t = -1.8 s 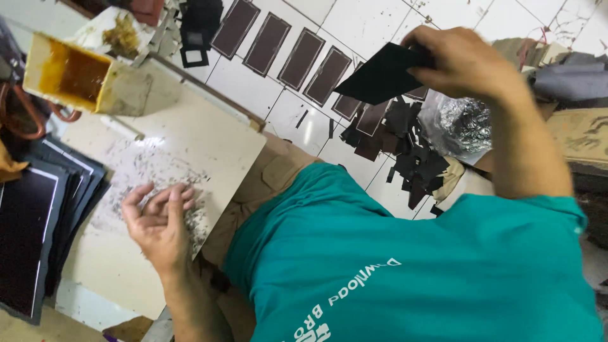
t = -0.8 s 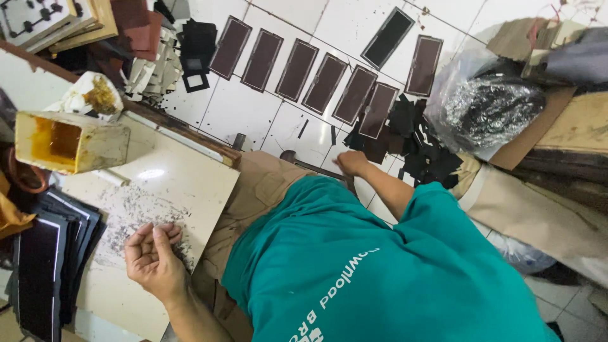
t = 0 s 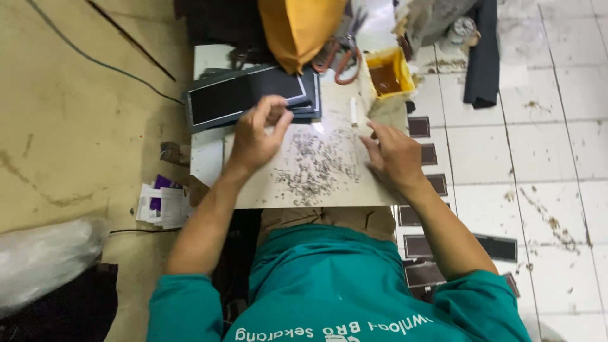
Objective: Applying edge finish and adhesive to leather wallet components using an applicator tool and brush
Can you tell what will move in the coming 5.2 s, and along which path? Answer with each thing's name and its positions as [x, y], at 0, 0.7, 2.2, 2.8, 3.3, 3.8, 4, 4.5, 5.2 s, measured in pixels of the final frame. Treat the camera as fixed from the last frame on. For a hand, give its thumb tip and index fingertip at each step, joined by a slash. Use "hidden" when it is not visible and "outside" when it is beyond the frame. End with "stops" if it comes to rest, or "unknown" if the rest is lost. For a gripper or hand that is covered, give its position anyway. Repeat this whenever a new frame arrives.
black leather panel with white outline: [245, 96] [250, 93] [281, 184] [285, 173] [286, 175] [285, 175] [284, 175] [283, 174] [307, 167]
small white glue applicator stick: [353, 111] [349, 109] [381, 70] [388, 145] [345, 134] [348, 152] [350, 161] [348, 180] [379, 64]
left hand: [291, 116]/[287, 103] [275, 108]/[254, 61] [284, 175]/[295, 157] [314, 161]/[297, 142] [317, 166]/[298, 143] [318, 166]/[299, 142] [318, 166]/[298, 142] [318, 166]/[298, 141] [299, 144]/[293, 126]
right hand: [363, 138]/[368, 128] [342, 129]/[338, 110] [382, 65]/[378, 65] [387, 138]/[384, 129] [347, 132]/[345, 127] [349, 149]/[347, 144] [351, 159]/[349, 153] [352, 181]/[349, 174] [384, 64]/[378, 60]

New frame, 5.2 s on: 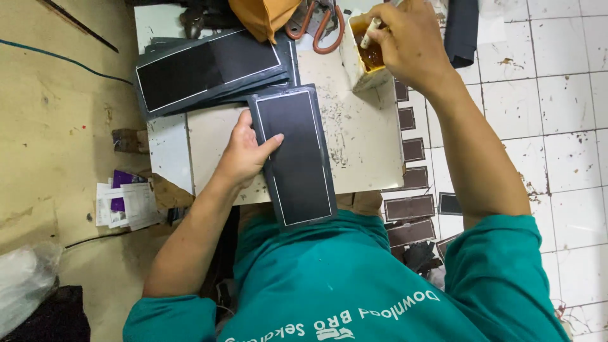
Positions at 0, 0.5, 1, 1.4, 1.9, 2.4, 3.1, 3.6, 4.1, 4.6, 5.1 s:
small white glue applicator stick: [371, 32] [363, 97] [317, 91] [317, 91] [325, 134] [327, 112] [323, 147] [326, 165] [326, 160] [328, 158] [328, 155]
left hand: [282, 134]/[272, 113] [283, 136]/[259, 135] stops
right hand: [377, 33]/[370, 28] [366, 97]/[357, 87] [319, 91]/[316, 86] [318, 86]/[319, 83] [326, 131]/[325, 124] [327, 108]/[327, 104] [322, 147]/[324, 142] [331, 165]/[325, 158] [333, 155]/[328, 151] [333, 160]/[326, 155] [332, 154]/[329, 148]

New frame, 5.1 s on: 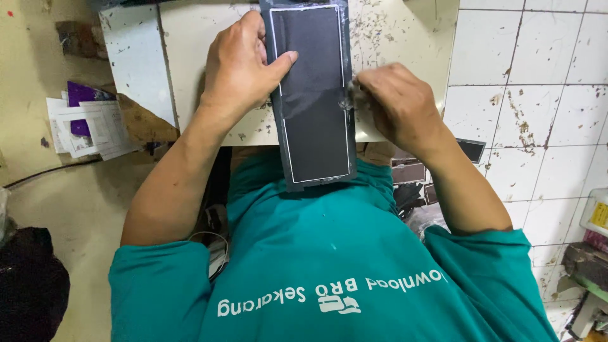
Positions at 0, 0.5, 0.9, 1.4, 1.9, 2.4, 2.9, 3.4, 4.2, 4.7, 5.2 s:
black leather panel with white outline: [313, 95] [311, 93] [294, 37] [293, 38] [294, 40] [294, 42] [295, 42] [279, 67] [256, 104] [258, 101] [260, 100]
small white glue applicator stick: [354, 92] [461, 38] outside outside [355, 38] [341, 33] [348, 97] [375, 125] outside [387, 113] [355, 41]
left hand: [293, 54]/[261, 46] [293, 61]/[275, 41] outside [278, 7]/outside [274, 6]/outside [276, 2]/outside [273, 2]/outside unknown
right hand: [359, 90]/[357, 82] [476, 40]/[471, 30] outside outside [361, 39]/[355, 28] [346, 29]/[343, 19] [352, 97]/[349, 86] [388, 123]/[379, 111] outside [397, 107]/[389, 87] [356, 33]/[361, 33]

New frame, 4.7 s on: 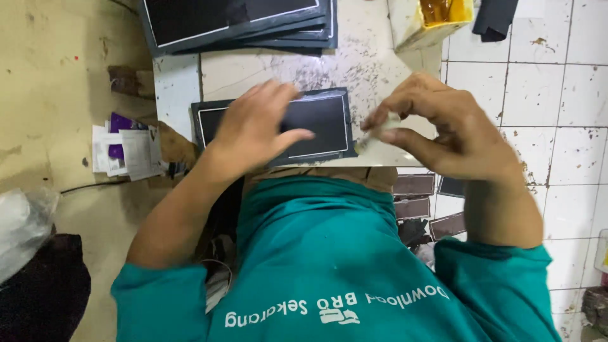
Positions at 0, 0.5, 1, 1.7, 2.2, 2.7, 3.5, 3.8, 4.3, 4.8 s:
black leather panel with white outline: [274, 128] [274, 130] [273, 129] [270, 127] [281, 129] [315, 118] [314, 132] stops
small white glue applicator stick: [376, 133] [353, 84] [352, 110] [354, 146] [487, 66] outside [377, 70] [352, 47] [350, 49] [348, 74]
left hand: [309, 139]/[295, 95] [326, 132]/[313, 80] [327, 132]/[313, 79] [328, 128]/[317, 73] [321, 118]/[310, 91] [313, 64]/[299, 41] [311, 87]/[282, 65] stops
right hand: [384, 129]/[376, 113] [353, 77]/[357, 77] [353, 108]/[355, 100] [355, 149]/[356, 142] [492, 65]/[502, 64] outside [377, 70]/[386, 56] [353, 41]/[355, 29] [350, 42]/[354, 38] [347, 69]/[352, 63]

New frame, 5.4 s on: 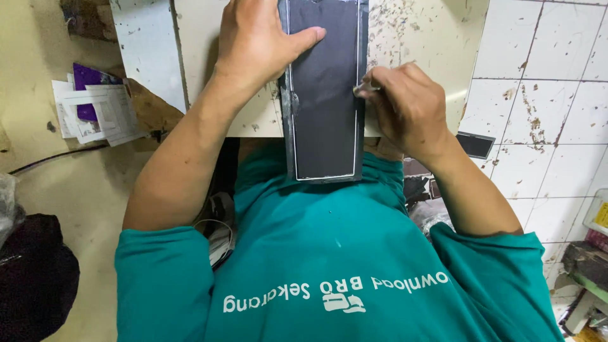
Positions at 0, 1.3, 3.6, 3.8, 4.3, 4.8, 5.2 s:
black leather panel with white outline: [324, 89] [301, 36] [306, 34] [292, 29] [269, 49] [472, 161] [503, 136]
small white glue applicator stick: [367, 86] outside [495, 70] outside outside stops
left hand: [319, 29]/outside outside outside outside [292, 8]/outside [447, 91]/[437, 62] [449, 100]/[447, 78]
right hand: [364, 86]/[366, 82] outside [498, 73]/[519, 71] [437, 10]/[444, 4] [348, 152]/[350, 146] outside [587, 170]/[603, 169]

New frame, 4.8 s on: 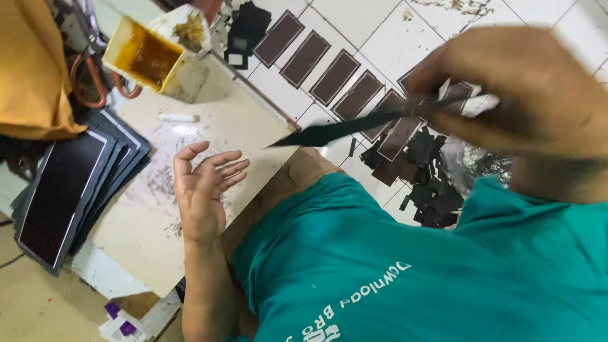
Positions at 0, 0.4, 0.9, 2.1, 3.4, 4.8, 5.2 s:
black leather panel with white outline: [366, 122] [406, 61] [421, 74] stops
black leather panel with white outline: [61, 198] [61, 198] [61, 198] [76, 188] [183, 224] [195, 217] [194, 217]
small white glue applicator stick: [180, 118] [180, 118] [180, 118] [172, 122] [125, 65] [174, 160] [198, 176]
left hand: [208, 165]/[203, 149] [243, 148]/[227, 142] [240, 149]/[227, 144] [82, 188]/[34, 181] [154, 231]/[145, 212] [200, 198]/[156, 196] [201, 195]/[157, 195]
right hand: [414, 123]/[408, 100] [437, 47]/[446, 33] [403, 85]/[402, 62] [193, 129]/[174, 126] [120, 72]/[112, 62] [170, 160]/[161, 156] [197, 176]/[187, 175]

